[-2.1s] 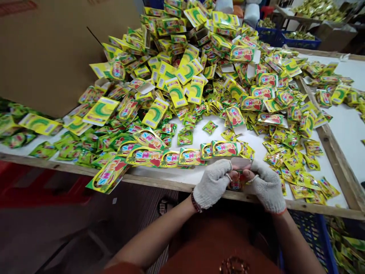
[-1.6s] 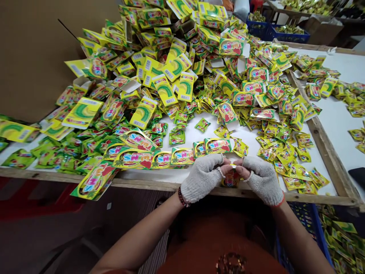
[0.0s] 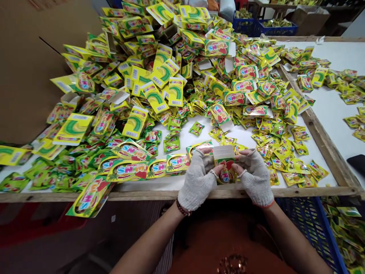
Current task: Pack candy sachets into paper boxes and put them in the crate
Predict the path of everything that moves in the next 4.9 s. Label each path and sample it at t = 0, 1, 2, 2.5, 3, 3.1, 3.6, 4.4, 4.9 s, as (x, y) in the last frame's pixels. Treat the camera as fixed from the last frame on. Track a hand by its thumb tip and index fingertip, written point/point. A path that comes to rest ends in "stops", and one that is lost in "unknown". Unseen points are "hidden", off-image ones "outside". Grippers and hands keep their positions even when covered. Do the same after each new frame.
yellow-green candy box: (225, 165) (222, 178) (222, 178) (223, 179) hidden hidden hidden hidden hidden
yellow-green candy box: (200, 149) (200, 149) (200, 149) (200, 149) (211, 147) (215, 150) (225, 174) (225, 178) (228, 179)
left hand: (224, 166)/(214, 152) (219, 170)/(222, 169) (216, 168)/(217, 173) (215, 184)/(222, 179) (210, 149)/(209, 138) (214, 149)/(212, 140) (221, 172)/(223, 165) (223, 167)/(225, 167) (219, 186)/(230, 181)
right hand: (232, 166)/(237, 156) (227, 171)/(223, 171) (232, 169)/(231, 176) (234, 180)/(223, 176) (311, 165)/(290, 168) (273, 165)/(269, 163) (234, 169)/(232, 163) (232, 168)/(228, 167) (238, 182)/(225, 180)

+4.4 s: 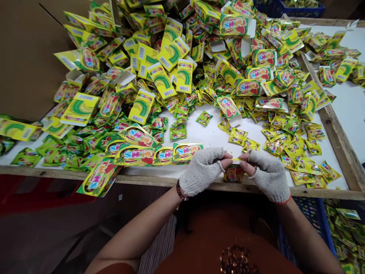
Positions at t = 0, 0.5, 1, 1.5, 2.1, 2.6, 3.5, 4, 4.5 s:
yellow-green candy box: (187, 152) (187, 152) (199, 153) (229, 163) (227, 171) (227, 172) (230, 171) hidden hidden
yellow-green candy box: (164, 155) (164, 155) (164, 155) (164, 155) (164, 155) (164, 155) (164, 155) (189, 160) hidden
left hand: (232, 160)/(233, 160) (226, 179)/(239, 175) (200, 151)/(202, 138) (229, 163)/(222, 154) (224, 165)/(220, 149) (224, 165)/(224, 166) (224, 172)/(223, 162) (195, 159)/(198, 148) unknown
right hand: (241, 162)/(237, 161) (246, 177)/(233, 174) (351, 165)/(313, 168) (238, 161)/(239, 155) (239, 164)/(232, 159) (234, 165)/(231, 166) (238, 170)/(234, 159) unknown

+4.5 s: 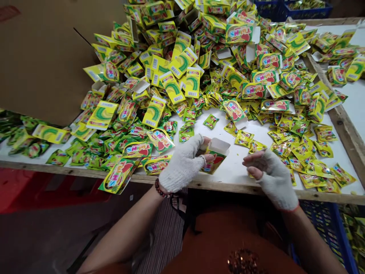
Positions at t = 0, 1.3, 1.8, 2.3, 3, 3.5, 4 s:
yellow-green candy box: (157, 164) (157, 164) (157, 164) (176, 159) (242, 173) (245, 173) (245, 173)
right hand: (248, 168)/(251, 161) (236, 168)/(233, 168) (251, 173)/(243, 168) (294, 166)/(283, 162) (246, 164)/(250, 168) (248, 169)/(242, 169) (253, 175)/(242, 172)

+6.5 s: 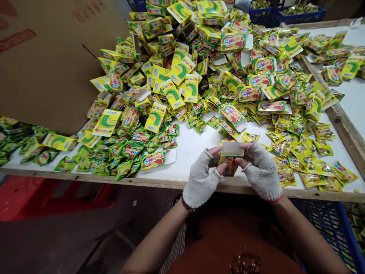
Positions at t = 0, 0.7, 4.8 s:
yellow-green candy box: (192, 141) (218, 134) hidden
left hand: (226, 164)/(221, 149) (229, 161)/(228, 150) unknown
right hand: (235, 159)/(239, 149) (241, 164)/(238, 154) (246, 168)/(248, 166)

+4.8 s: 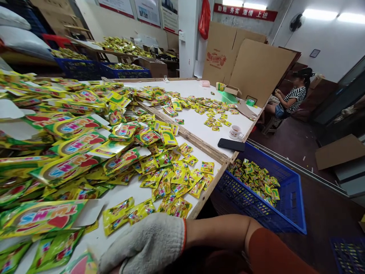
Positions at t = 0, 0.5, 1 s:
yellow-green candy box: (81, 265) (81, 265) outside
right hand: outside outside (196, 170)/(183, 188)

